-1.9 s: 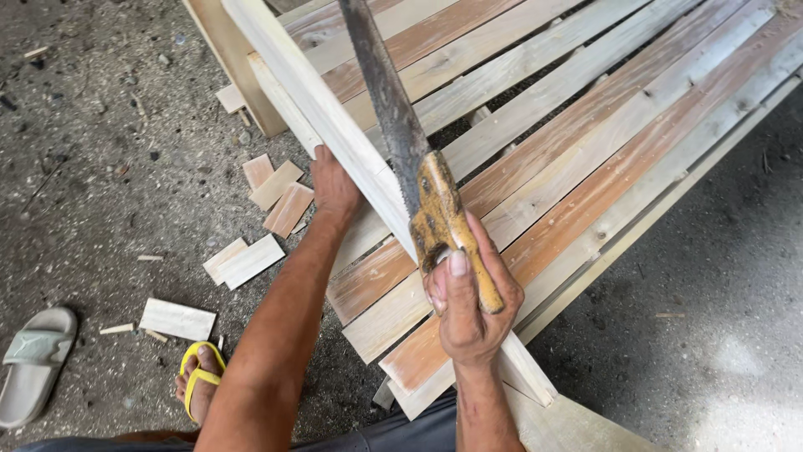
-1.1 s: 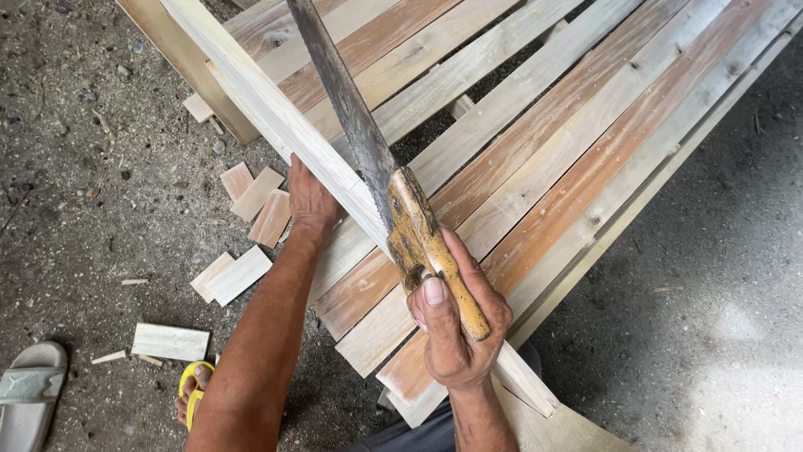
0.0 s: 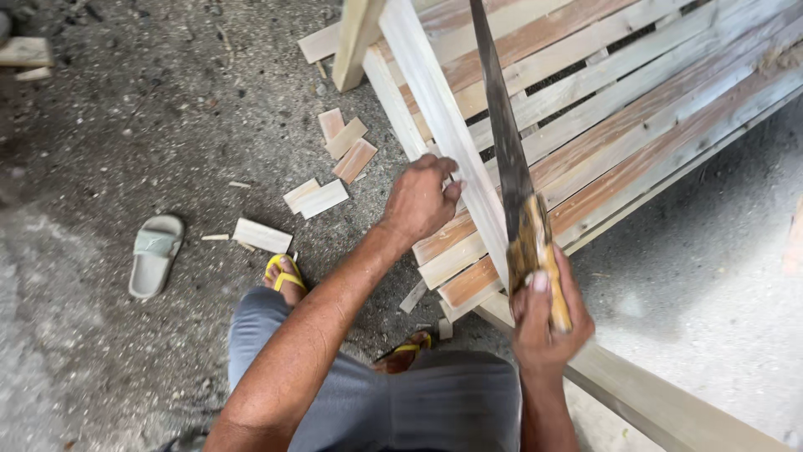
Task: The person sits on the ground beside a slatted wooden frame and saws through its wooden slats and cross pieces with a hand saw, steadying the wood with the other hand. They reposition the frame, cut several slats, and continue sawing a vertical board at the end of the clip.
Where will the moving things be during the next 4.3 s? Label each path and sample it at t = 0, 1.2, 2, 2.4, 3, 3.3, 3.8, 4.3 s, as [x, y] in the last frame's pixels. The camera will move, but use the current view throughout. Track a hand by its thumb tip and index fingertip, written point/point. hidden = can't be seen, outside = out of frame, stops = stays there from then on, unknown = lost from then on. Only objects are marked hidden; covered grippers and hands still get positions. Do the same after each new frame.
hand saw with yellow wooden handle: [518, 188] outside hidden hidden outside outside outside outside
left hand: [456, 186]/[453, 168] outside outside outside outside outside outside outside
right hand: [539, 280]/[555, 247] outside unknown

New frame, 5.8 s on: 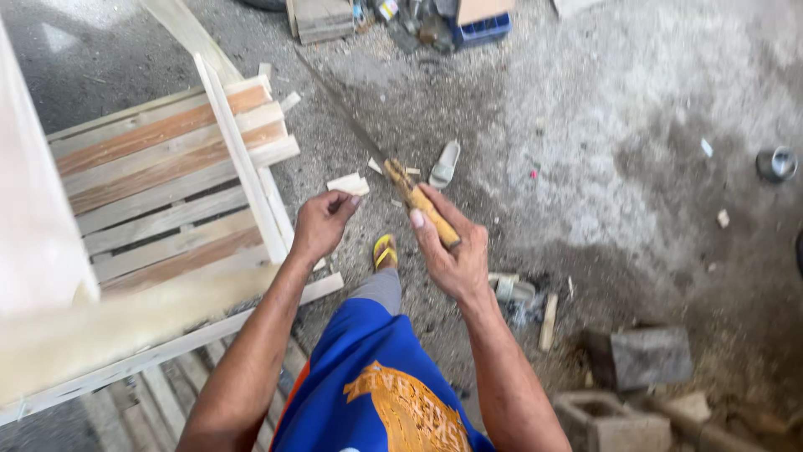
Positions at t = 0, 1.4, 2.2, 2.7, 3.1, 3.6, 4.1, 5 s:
hand saw with yellow wooden handle: [381, 159] outside outside outside [77, 0] [90, 15] [121, 66] [173, 81]
left hand: [356, 201]/[353, 203] outside outside [96, 3]/[115, 2] [160, 17]/[171, 18] [175, 40]/[188, 42] [164, 62]/[193, 79] [240, 134]/[260, 144]
right hand: [421, 216]/[428, 188] outside outside outside outside outside [108, 29]/[106, 48] [159, 53]/[160, 71]

